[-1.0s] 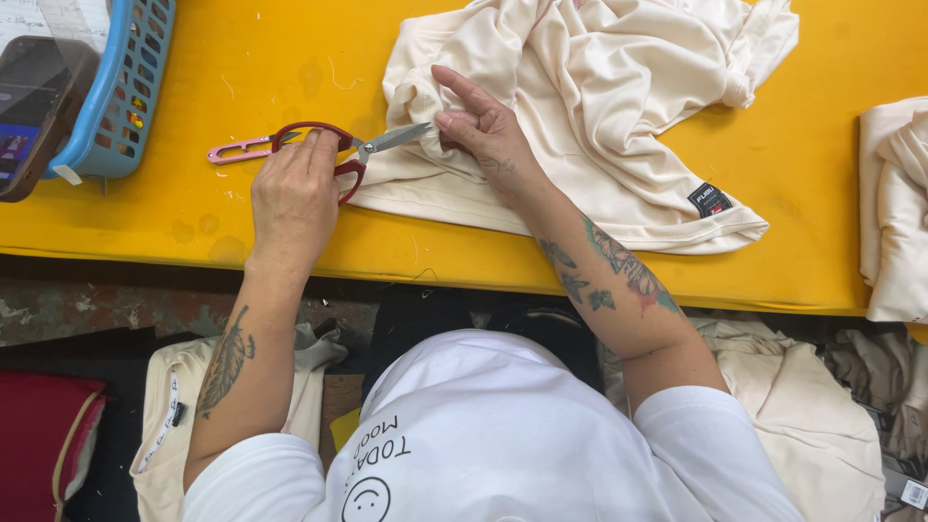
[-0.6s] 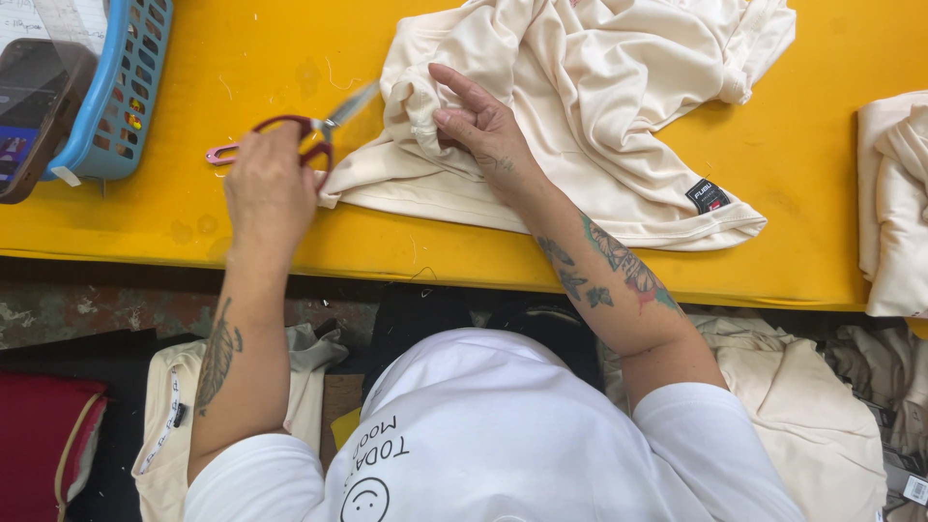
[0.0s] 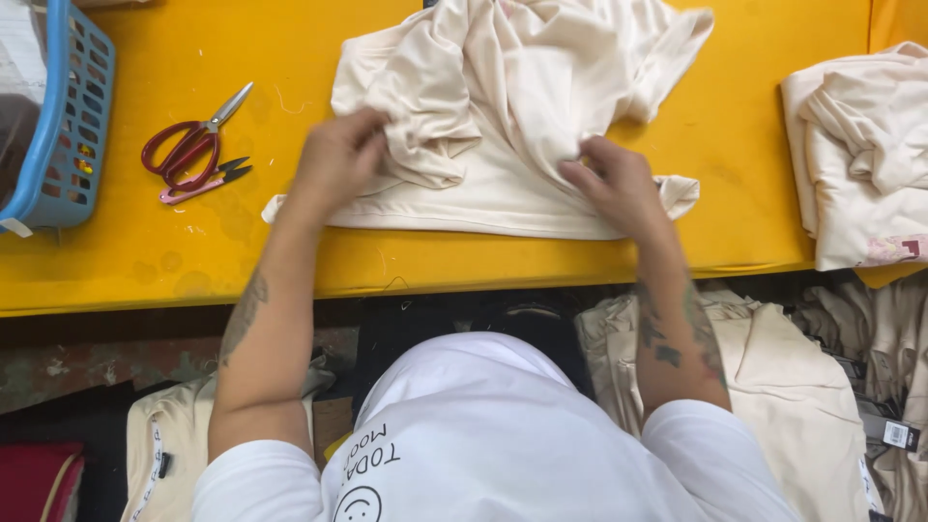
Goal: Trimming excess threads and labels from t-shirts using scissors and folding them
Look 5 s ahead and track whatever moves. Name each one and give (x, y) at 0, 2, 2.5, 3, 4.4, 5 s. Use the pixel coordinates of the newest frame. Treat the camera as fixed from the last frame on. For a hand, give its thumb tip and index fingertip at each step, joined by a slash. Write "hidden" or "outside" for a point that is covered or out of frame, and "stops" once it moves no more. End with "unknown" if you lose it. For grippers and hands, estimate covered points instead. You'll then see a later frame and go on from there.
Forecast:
cream t-shirt: (508, 116) (518, 172) (487, 95) (499, 82) (498, 96) (493, 91)
left hand: (366, 129)/(370, 114) (194, 222)/(211, 211) (193, 6)/outside (269, 121)/(264, 112) (229, 134)/(231, 104) (235, 88)/(226, 53)
right hand: (565, 167)/(584, 164) (869, 131)/(911, 41) unknown

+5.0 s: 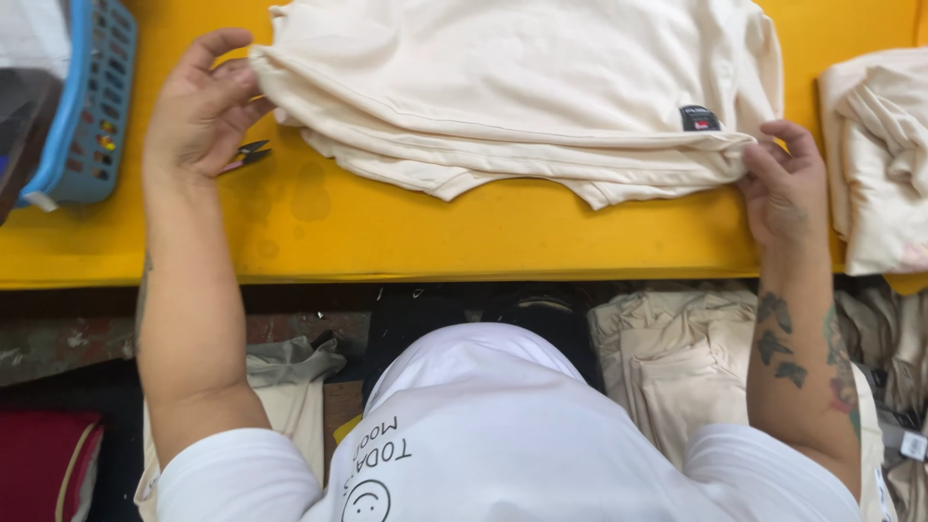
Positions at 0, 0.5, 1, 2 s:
cream t-shirt: (515, 87) (521, 84) (513, 88) (516, 134)
left hand: (252, 77)/(243, 40) (276, 73)/(272, 42) (263, 90)/(253, 58) outside/(311, 4)
right hand: (745, 147)/(770, 132) (747, 148)/(765, 126) (750, 143)/(757, 128) (729, 27)/(741, 28)

